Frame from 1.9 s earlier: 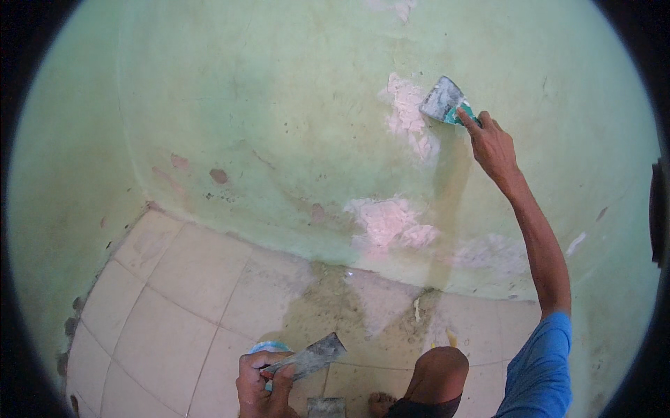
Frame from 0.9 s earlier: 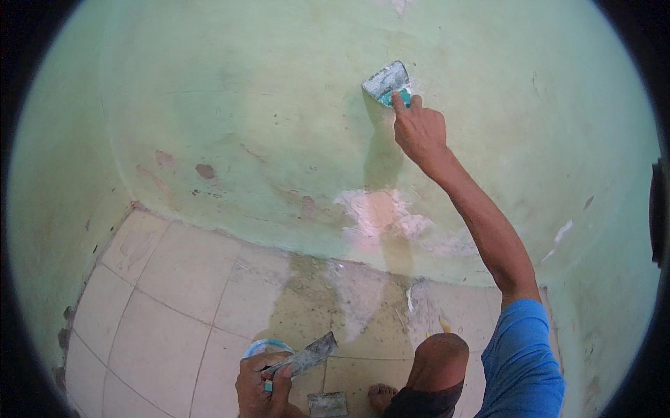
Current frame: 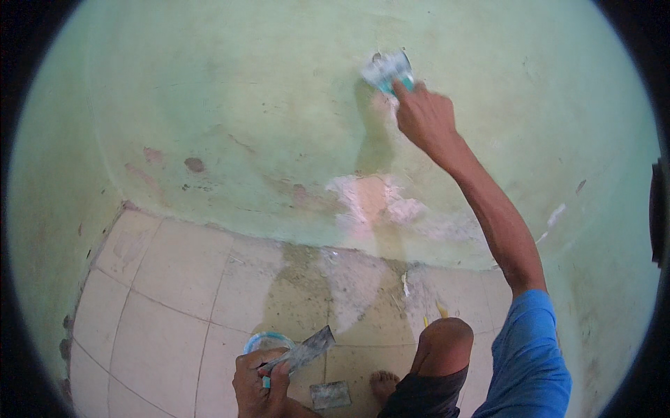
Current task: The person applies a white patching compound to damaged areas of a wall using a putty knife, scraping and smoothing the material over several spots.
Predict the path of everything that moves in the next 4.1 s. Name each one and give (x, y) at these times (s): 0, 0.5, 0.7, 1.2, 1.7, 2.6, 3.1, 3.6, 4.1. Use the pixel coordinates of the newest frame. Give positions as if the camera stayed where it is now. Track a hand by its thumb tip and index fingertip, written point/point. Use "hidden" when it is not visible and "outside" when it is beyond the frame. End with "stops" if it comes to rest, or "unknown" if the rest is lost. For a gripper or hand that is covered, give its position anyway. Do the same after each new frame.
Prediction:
teal-handled putty knife: (396, 82) (413, 132) (417, 130) (426, 170) (400, 153) (416, 173) (409, 234) (394, 260) (400, 267)
metal scraper with red edge: (301, 352) (291, 353) (294, 351) (291, 350) (283, 349) (279, 327) (314, 287) (343, 266) (371, 297)
left hand: (286, 368)/(276, 357) (272, 364)/(255, 358) (275, 362)/(262, 356) (270, 363)/(257, 356) (264, 361)/(250, 358) (262, 331)/(251, 329) (296, 284)/(292, 282) (331, 262)/(321, 260) (364, 300)/(356, 295)
right hand: (406, 104)/(399, 83) (427, 155)/(420, 132) (430, 154)/(424, 132) (431, 187)/(423, 170) (400, 171)/(398, 157) (430, 186)/(419, 176) (424, 254)/(408, 251) (407, 279)/(404, 256) (410, 289)/(411, 266)

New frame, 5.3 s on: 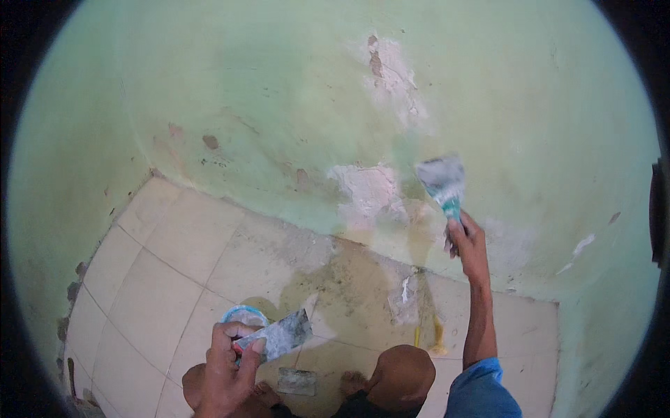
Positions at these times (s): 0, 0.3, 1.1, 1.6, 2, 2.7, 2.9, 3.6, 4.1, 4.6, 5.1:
teal-handled putty knife: (448, 199) (391, 130) (390, 95) (415, 76) (410, 79) (402, 66) (400, 67) (403, 65) (387, 67) (375, 116) (369, 96)
metal scraper with red edge: (277, 338) (265, 337) (221, 344) (218, 345) (182, 340) (179, 334) (182, 333) (193, 331) (188, 330) stops
left hand: (255, 344)/(246, 335) (245, 348)/(234, 337) (202, 354)/(198, 349) (200, 355)/(195, 352) (159, 348)/(160, 347) (160, 345)/(156, 343) (161, 341)/(159, 342) (174, 340)/(168, 339) (170, 340)/(166, 339) (173, 340)/(170, 341) (168, 341)/(162, 338)
right hand: (453, 220)/(446, 221) (399, 142)/(403, 151) (403, 109)/(408, 122) (413, 103)/(423, 91) (417, 104)/(424, 91) (412, 94)/(424, 88) (412, 94)/(422, 87) (409, 89)/(423, 87) (410, 101)/(409, 73) (405, 153)/(389, 120) (404, 143)/(388, 110)

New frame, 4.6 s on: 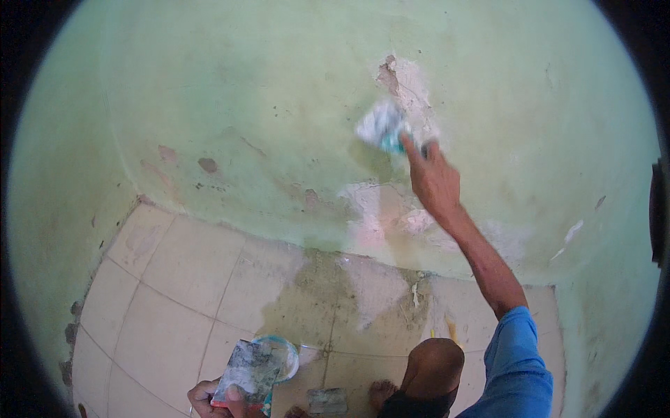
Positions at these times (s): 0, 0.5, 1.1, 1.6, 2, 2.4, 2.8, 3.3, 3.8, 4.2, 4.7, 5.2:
teal-handled putty knife: (394, 137) (385, 116) (375, 325) (383, 345) (335, 341) (313, 345) (319, 338) (332, 344) (332, 341) (338, 338) (349, 327) (367, 305)
metal scraper with red edge: (247, 375) (242, 377) (274, 347) (280, 350) (280, 357) (278, 357) (264, 350) (267, 332) (295, 334) (275, 325) (297, 331) (305, 330)
blue plastic dipper: (272, 359) (272, 359) (272, 359) (278, 355) (278, 356) (284, 356) (288, 361) stops
left hand: (231, 387)/(223, 388) (224, 389)/(213, 387) (267, 345)/(261, 344) (276, 351)/(269, 347) (278, 348)/(273, 346) (275, 351)/(272, 348) (256, 348)/(250, 346) (259, 342)/(250, 340) (277, 347)/(278, 341) (270, 340)/(265, 332) (291, 333)/(282, 325) (292, 335)/(283, 328)
right hand: (423, 170)/(408, 141) (419, 160)/(404, 130) (390, 338)/(384, 322) (387, 356)/(382, 343) (331, 354)/(330, 347) (302, 352)/(303, 347) (318, 350)/(317, 348) (350, 348)/(342, 354) (348, 346)/(338, 353) (359, 347)/(349, 352) (365, 334)/(356, 319) (368, 313)/(365, 298)

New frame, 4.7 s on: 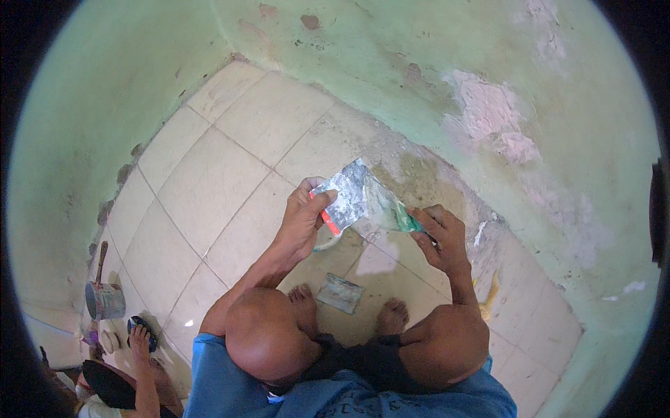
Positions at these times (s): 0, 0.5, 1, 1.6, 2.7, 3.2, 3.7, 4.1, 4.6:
teal-handled putty knife: (400, 215) (430, 205) (413, 209) (398, 226) outside outside outside (427, 25) (400, 111)
metal scraper with red edge: (342, 195) (350, 195) (357, 198) (367, 202) (268, 133) (281, 139) (284, 132) (286, 97) (313, 110)
left hand: (334, 193)/(330, 183) (334, 195)/(327, 184) (347, 195)/(344, 182) (335, 213)/(346, 195) (252, 147)/(239, 145) (263, 155)/(248, 150) (259, 146)/(242, 144) (263, 105)/(252, 102) (304, 96)/(303, 92)
right hand: (413, 233)/(411, 209) (427, 213)/(431, 196) (433, 213)/(420, 209) (415, 236)/(408, 246) outside outside outside (425, 28)/(423, 40) (421, 134)/(411, 85)

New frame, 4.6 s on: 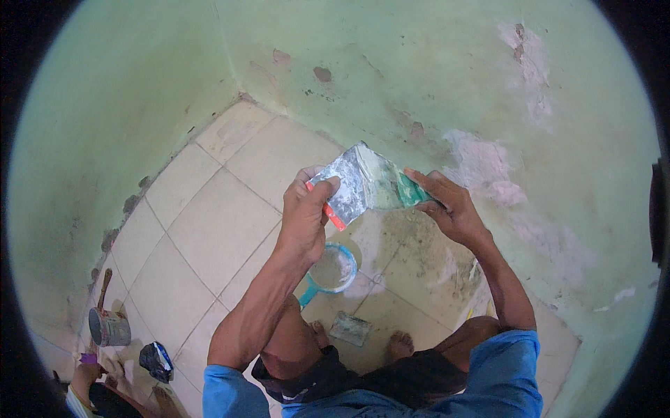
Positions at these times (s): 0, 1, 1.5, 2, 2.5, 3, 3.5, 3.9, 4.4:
teal-handled putty knife: (403, 188) (526, 102) (537, 108) (506, 118) (426, 242) (387, 260) (375, 266) (383, 257) (383, 254)
metal scraper with red edge: (340, 188) (348, 196) (353, 211) (328, 182) (345, 243) (346, 250) (354, 254) (354, 265) (354, 263)
blue plastic dipper: (331, 269) (331, 269) (331, 269) (331, 269) (331, 269) (343, 250) stops
left hand: (334, 179)/(331, 172) (335, 205)/(327, 192) (340, 221)/(335, 207) (317, 193)/(310, 181) (341, 243)/(337, 237) (348, 254)/(352, 246) (348, 259)/(354, 250) (343, 267)/(352, 261) (350, 263)/(356, 258)
right hand: (417, 205)/(412, 168) (543, 131)/(541, 97) (545, 134)/(552, 106) (503, 145)/(506, 118) (418, 237)/(418, 238) (379, 255)/(380, 256) (368, 261)/(374, 261) (376, 252)/(378, 253) (374, 250)/(376, 249)

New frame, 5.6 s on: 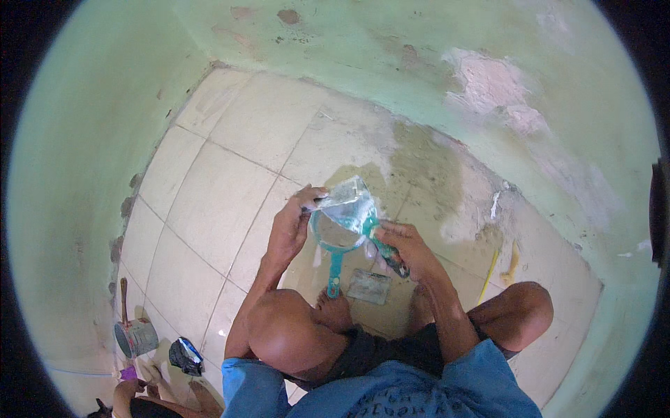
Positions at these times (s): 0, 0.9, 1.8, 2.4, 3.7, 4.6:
teal-handled putty knife: (366, 223) (508, 112) (522, 2) (534, 2) (490, 52) (472, 167)
metal scraper with red edge: (335, 196) (242, 187) (308, 258) (311, 267) (311, 256) (389, 159)
left hand: (311, 207)/(313, 199) (223, 211)/(212, 208) (297, 271)/(294, 263) (304, 279)/(298, 267) (298, 271)/(295, 263) (366, 155)/(362, 145)
right hand: (381, 232)/(369, 230) (488, 133)/(498, 109) (516, 43)/(529, 8) (519, 37)/(537, 9) (477, 80)/(495, 51) (491, 204)/(472, 172)

